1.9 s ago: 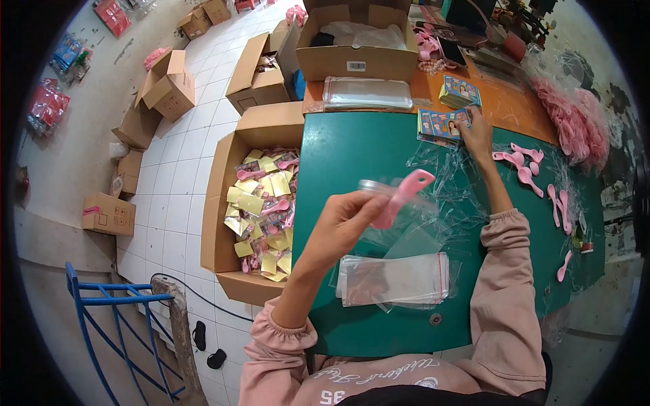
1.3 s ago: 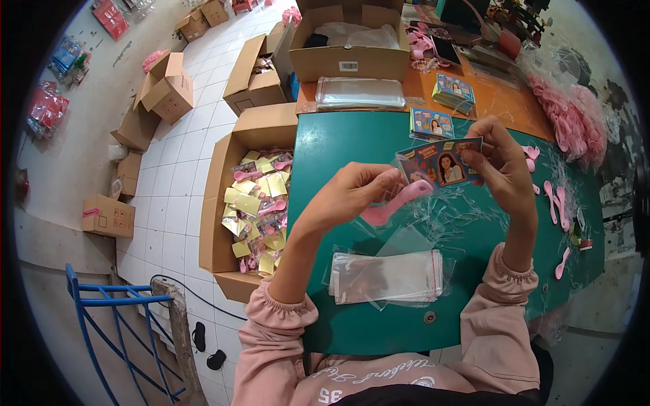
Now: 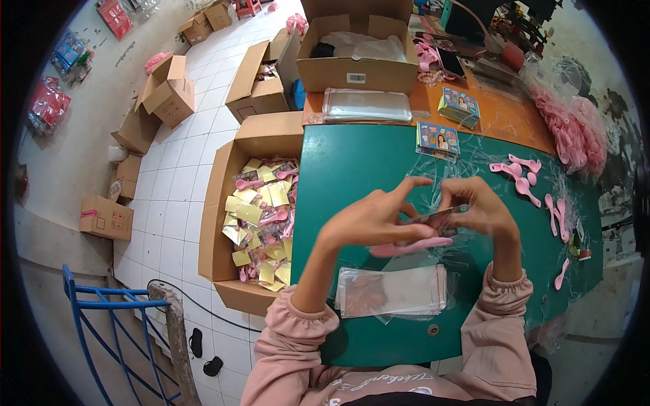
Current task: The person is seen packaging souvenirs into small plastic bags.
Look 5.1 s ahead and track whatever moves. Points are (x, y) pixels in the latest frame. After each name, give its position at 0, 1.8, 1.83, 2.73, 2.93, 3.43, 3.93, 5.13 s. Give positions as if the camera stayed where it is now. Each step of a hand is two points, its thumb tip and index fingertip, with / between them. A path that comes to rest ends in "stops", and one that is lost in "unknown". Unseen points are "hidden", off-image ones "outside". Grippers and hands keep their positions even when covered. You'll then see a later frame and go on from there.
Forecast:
pink plastic spoon: (409, 247) (392, 214) (392, 214) hidden hidden hidden hidden (396, 221)
picture card with yellow back: (432, 218) (377, 183) (377, 183) (379, 185) (380, 185) (381, 190) stops
clear plastic bag: (416, 233) (378, 200) (378, 200) (379, 197) (380, 197) (382, 197) (379, 196) (383, 210)
left hand: (430, 224)/(417, 178) (378, 238)/(365, 201) (377, 238)/(365, 201) (356, 213)/(355, 201) (367, 220)/(349, 196) (382, 237)/(344, 194) (370, 225)/(369, 204) (368, 227)/(379, 219)
right hand: (438, 224)/(446, 212) (393, 212)/(385, 192) (394, 210)/(385, 189) (379, 249)/(382, 235) (382, 250)/(386, 237) (385, 254)/(390, 248) (376, 256)/(383, 250) (406, 231)/(407, 217)

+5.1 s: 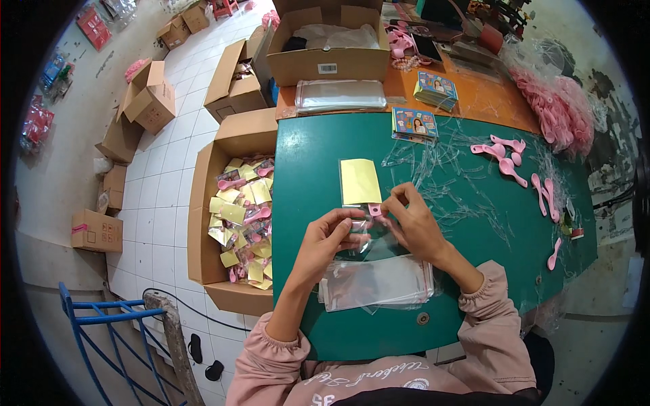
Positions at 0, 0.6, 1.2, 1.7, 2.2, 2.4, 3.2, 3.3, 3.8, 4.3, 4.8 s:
picture card with yellow back: (360, 181) (364, 180) (363, 186) (361, 188) (358, 189) (359, 189) (259, 192) stops
clear plastic bag: (362, 199) (368, 199) (364, 193) (362, 194) (360, 195) (360, 195) (259, 191) stops
pink plastic spoon: (503, 161) (503, 161) (503, 161) (503, 161) (503, 161) (503, 161) (500, 151) (500, 150) (410, 185) (398, 210) (388, 205)
clear plastic bag: hidden hidden hidden hidden hidden hidden (398, 234) (400, 236) (385, 228) (379, 233) (386, 214)
left hand: (346, 217)/(357, 209) (355, 226)/(346, 208) (360, 222)/(350, 217) (354, 219)/(345, 212) (350, 217)/(342, 205) (349, 216)/(342, 196) (389, 235)/(375, 228) (388, 235)/(377, 227) (376, 227)/(369, 204) (377, 222)/(376, 197) (367, 209)/(378, 205)
right hand: (387, 219)/(386, 205) (390, 215)/(393, 205) (389, 210)/(392, 210) (382, 205)/(387, 203) (380, 207)/(377, 190) (382, 208)/(379, 186) (485, 143)/(485, 134) (495, 135)/(496, 127) (452, 167)/(443, 155) (428, 184)/(419, 173) (414, 183)/(423, 159)

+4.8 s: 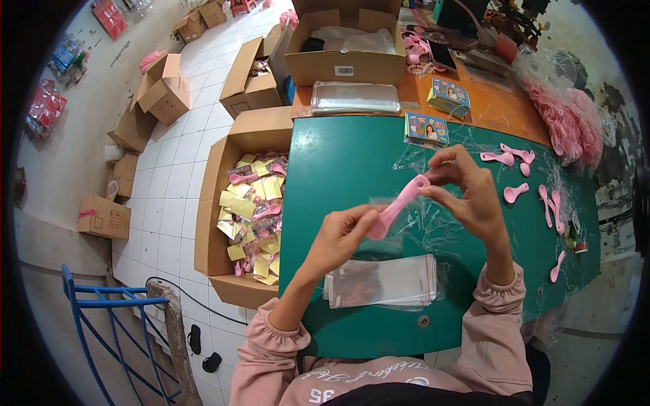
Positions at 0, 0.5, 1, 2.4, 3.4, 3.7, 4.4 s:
pink plastic spoon: (397, 207) (404, 234) (359, 245) (397, 216) (384, 202) stops
clear plastic bag: (394, 216) (410, 236) (364, 226) (405, 207) (367, 187) stops
picture card with yellow back: (427, 128) (427, 128) (426, 129) (398, 202) (374, 167) stops
left hand: (376, 210)/(387, 207) (368, 232)/(390, 214) (335, 209)/(371, 202) (366, 215)/(357, 168) (349, 222)/(344, 203) (337, 218)/(334, 205) (336, 208)/(334, 195)
right hand: (423, 187)/(433, 165) (464, 159)/(461, 155) (434, 126)/(445, 116) (420, 204)/(433, 195) (373, 233)/(369, 213) (358, 234)/(362, 220) (360, 233)/(364, 224)

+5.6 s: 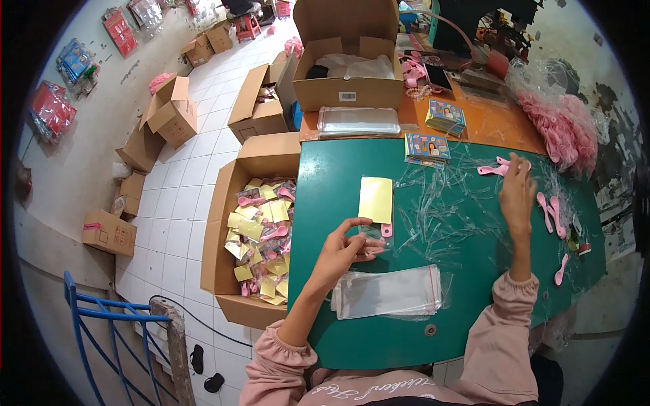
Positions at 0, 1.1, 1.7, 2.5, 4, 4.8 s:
pink plastic spoon: (386, 229) (395, 230) (396, 231) (316, 214) hidden hidden
clear plastic bag: (376, 213) (377, 212) (377, 213) (300, 204) hidden hidden
picture card with yellow back: (376, 200) (374, 206) (374, 206) (296, 201) hidden hidden
pink plastic spoon: (494, 171) (494, 171) (494, 171) (494, 171) (423, 253) (407, 234)
clear plastic bag: hidden hidden hidden hidden (399, 275) (386, 248)
left hand: (367, 232)/(370, 221) (372, 241)/(365, 240) (370, 233)/(361, 231) (288, 222)/(281, 206) (388, 263)/(384, 256) (382, 244)/(383, 228)
right hand: (494, 171)/(491, 165) (396, 228)/(400, 230) (399, 222)/(407, 222) (538, 167)/(526, 146) (437, 231)/(431, 223) (427, 211)/(432, 194)

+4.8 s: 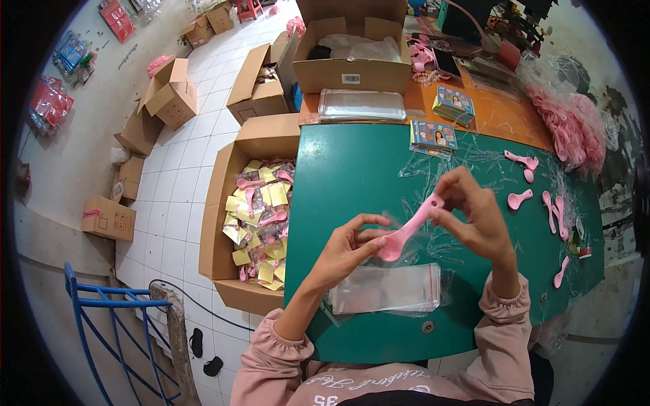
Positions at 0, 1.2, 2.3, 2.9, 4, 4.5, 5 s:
pink plastic spoon: (410, 227) (384, 253) (396, 249) (386, 224) (380, 206) (381, 201) (380, 210)
clear plastic bag: (388, 242) (388, 234) (397, 241) (389, 211) (368, 193) (368, 191) (371, 198)
picture card with yellow back: (434, 135) (442, 140) (410, 229) (382, 203) (364, 175) (364, 176) (368, 181)
left hand: (384, 237)/(386, 220) (367, 218)/(383, 224) (396, 225)/(401, 223) (360, 213)/(351, 186) (361, 220)/(345, 198) (364, 231)/(344, 199) (367, 231)/(351, 200)
right hand: (433, 207)/(440, 190) (458, 132)/(462, 127) (426, 223)/(429, 209) (406, 205)/(417, 203) (388, 222)/(381, 197) (378, 241)/(380, 233) (393, 252)/(396, 245)

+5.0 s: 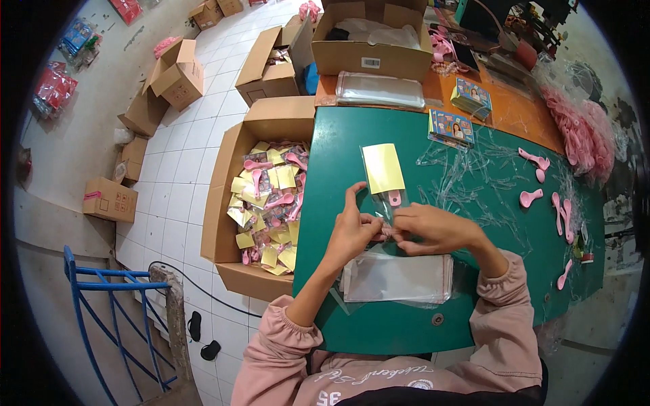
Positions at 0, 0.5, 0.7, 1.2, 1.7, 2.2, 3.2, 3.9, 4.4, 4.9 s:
clear plastic bag: (386, 185) (384, 189) (386, 183) (390, 185) (383, 182) (390, 192) (382, 183) (259, 166) (270, 171) (270, 171)
picture card with yellow back: (383, 167) (381, 168) (383, 166) (385, 165) (381, 165) (385, 174) (381, 176) (259, 159) (270, 168) (270, 168)
pink plastic spoon: (530, 197) (530, 197) (530, 197) (530, 197) (530, 197) (530, 197) (530, 197) (533, 199) (504, 173) (477, 176)
clear plastic bag: hidden hidden hidden hidden hidden hidden hidden (406, 243) (405, 231) (412, 231)
left hand: (380, 218)/(364, 185) (377, 219)/(361, 187) (380, 219)/(365, 188) (382, 215)/(369, 185) (374, 205)/(380, 196) (370, 211)/(375, 197) (375, 205)/(364, 202) (282, 191)/(267, 173) (388, 231)/(382, 225) (395, 230)/(389, 213)
right hand: (407, 240)/(409, 234) (423, 235)/(414, 204) (394, 244)/(390, 225) (507, 165)/(517, 141) (411, 212)/(412, 192) (417, 205)/(418, 196) (408, 196)/(410, 192) (542, 196)/(542, 183) (516, 183)/(519, 175) (508, 157)/(506, 155)

